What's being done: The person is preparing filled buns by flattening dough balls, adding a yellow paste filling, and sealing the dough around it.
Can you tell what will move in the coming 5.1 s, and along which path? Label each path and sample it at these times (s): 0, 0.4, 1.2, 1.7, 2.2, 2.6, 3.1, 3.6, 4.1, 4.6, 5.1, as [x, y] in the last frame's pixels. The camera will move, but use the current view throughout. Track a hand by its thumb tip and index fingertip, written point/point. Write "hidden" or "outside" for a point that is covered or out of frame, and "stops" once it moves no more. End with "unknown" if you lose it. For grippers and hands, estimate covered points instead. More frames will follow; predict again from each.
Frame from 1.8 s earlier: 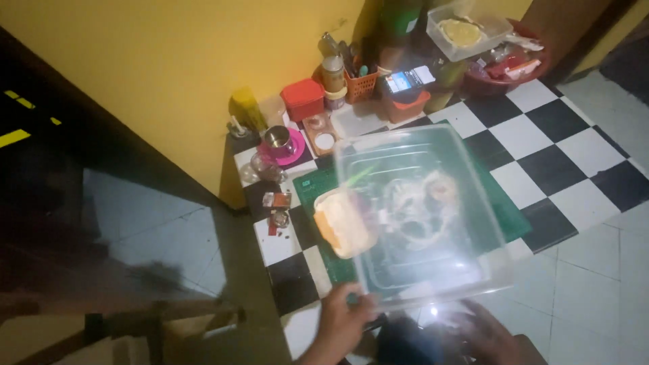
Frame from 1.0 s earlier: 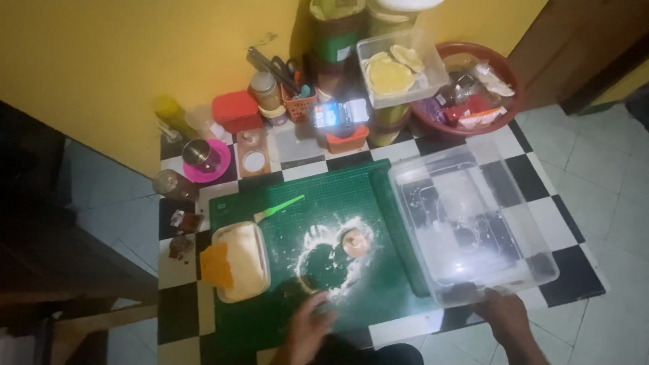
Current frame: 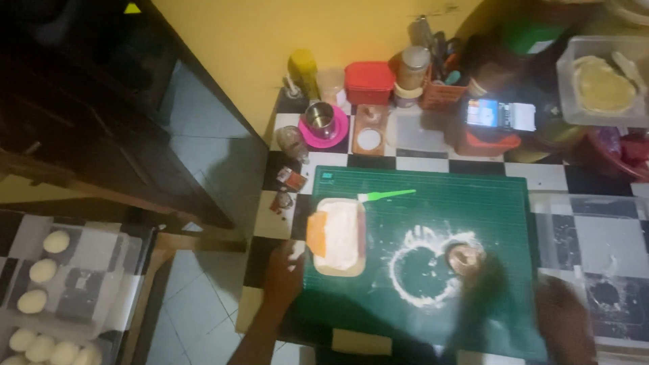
orange dough scraper: [316, 233] [318, 227] [314, 216] [313, 220] [310, 238] [312, 225] [316, 232] [313, 234] [317, 232] [316, 235] [314, 238]
purple dough scraper: [361, 233] [355, 234] [358, 234] [351, 229] [353, 251] [357, 241] stops
round wooden dough press: [464, 259] [464, 259] [464, 259] [464, 259] [464, 259] [464, 259] [464, 259] [458, 257] [466, 247] [492, 246] [494, 242]
left hand: [304, 253]/[294, 242] [313, 246]/[314, 229] [309, 235]/[314, 206] [308, 238]/[305, 209] [312, 249]/[307, 228] [315, 231]/[306, 211] [309, 264]/[310, 258] [309, 267]/[311, 259] [316, 274]/[320, 279] [316, 286]/[317, 281] [312, 277]/[309, 270]
right hand: [542, 289]/[548, 283] [361, 237]/[368, 238] [360, 238]/[365, 231] [350, 231]/[358, 228] [351, 254]/[360, 246] [361, 245]/[372, 241] [438, 269]/[437, 255] [465, 262]/[478, 260] [471, 265]/[478, 272] [495, 255]/[503, 258] [453, 243]/[458, 232]

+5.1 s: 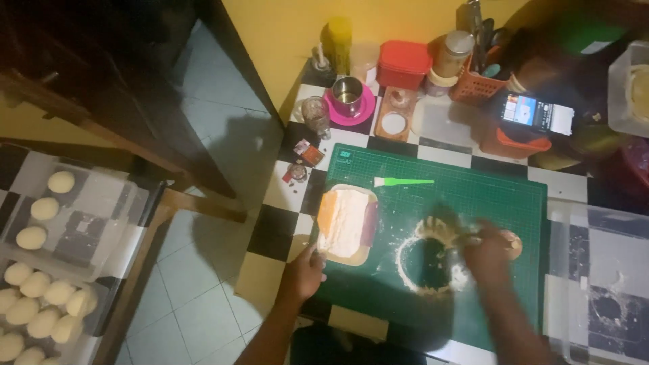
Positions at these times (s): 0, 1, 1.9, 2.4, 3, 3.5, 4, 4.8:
purple dough scraper: [369, 224] [490, 313] [457, 291] [461, 300] [425, 255] [411, 236] [487, 314] [500, 291]
round wooden dough press: [509, 244] [509, 244] [509, 244] [509, 244] [509, 244] [509, 244] [509, 244] [492, 220]
left hand: [321, 250]/[317, 244] [324, 243]/[325, 236] [328, 244]/[327, 240] [327, 244]/[326, 237] [325, 244]/[325, 237] [328, 243]/[328, 240] [337, 272]/[333, 269] [482, 222]/[488, 216]
right hand: [464, 238]/[471, 228] [478, 306]/[490, 318] [462, 293]/[461, 293] [463, 296]/[464, 306] [428, 254]/[418, 257] [415, 230]/[400, 237] [493, 307]/[488, 306] [514, 289]/[513, 291]

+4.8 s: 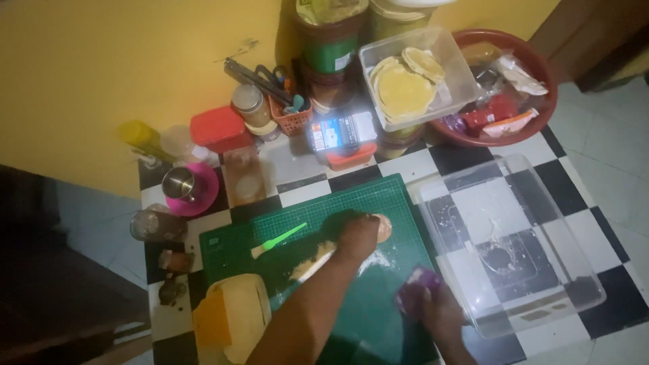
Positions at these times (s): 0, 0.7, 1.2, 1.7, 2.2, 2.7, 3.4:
purple dough scraper: [418, 289] [376, 238] [318, 259] [336, 252] [397, 307] [342, 314] [266, 312]
round wooden dough press: [378, 227] [279, 260] [297, 266] [311, 266] [381, 248] [381, 255] [381, 255]
left hand: [367, 237]/[372, 228] [262, 262]/[270, 262] [278, 272]/[283, 260] [292, 267]/[297, 258] [374, 257]/[377, 258] [283, 308]/[274, 291] [203, 354]/[194, 338]
right hand: [423, 286]/[427, 284] [369, 236]/[376, 244] [327, 257]/[324, 258] [334, 258]/[340, 253] [397, 296]/[401, 308] [335, 305]/[340, 303] [260, 310]/[268, 302]

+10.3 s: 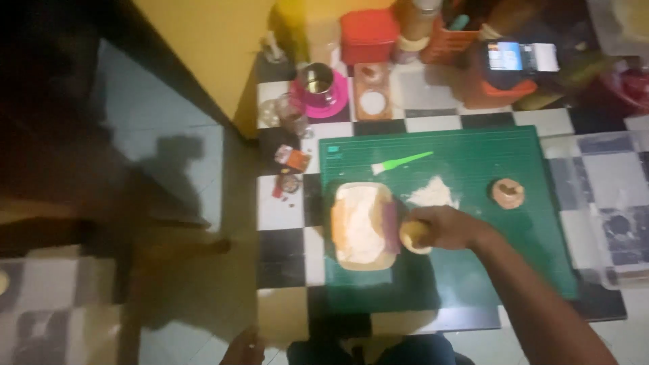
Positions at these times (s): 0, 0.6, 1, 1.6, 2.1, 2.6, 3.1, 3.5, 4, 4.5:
round wooden dough press: [507, 193] [507, 193] [507, 193] [498, 201] [454, 239] [457, 244] [452, 240] [460, 238] [453, 238] [452, 242]
dough ball: [415, 235] [464, 235] [469, 245] [463, 269] stops
right hand: [420, 241]/[405, 227] [459, 238]/[442, 224] [465, 238]/[458, 233] [498, 201]/[508, 193] [455, 238]/[451, 229] [459, 239]/[457, 239] [453, 235]/[452, 234] [461, 235]/[457, 233] [453, 237]/[450, 227] [450, 239]/[446, 229]

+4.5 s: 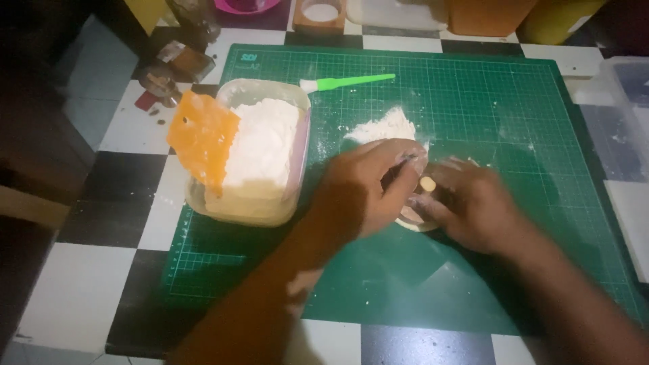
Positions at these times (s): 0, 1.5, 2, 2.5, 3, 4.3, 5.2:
round wooden dough press: [419, 205] [435, 189] [415, 206] [420, 190] [417, 186] [451, 166] [413, 203]
right hand: [416, 200]/[410, 183] [439, 180]/[434, 182] [417, 199]/[407, 185] [417, 187]/[414, 178] [410, 180]/[416, 180] [450, 159]/[441, 164] [405, 197]/[409, 195]

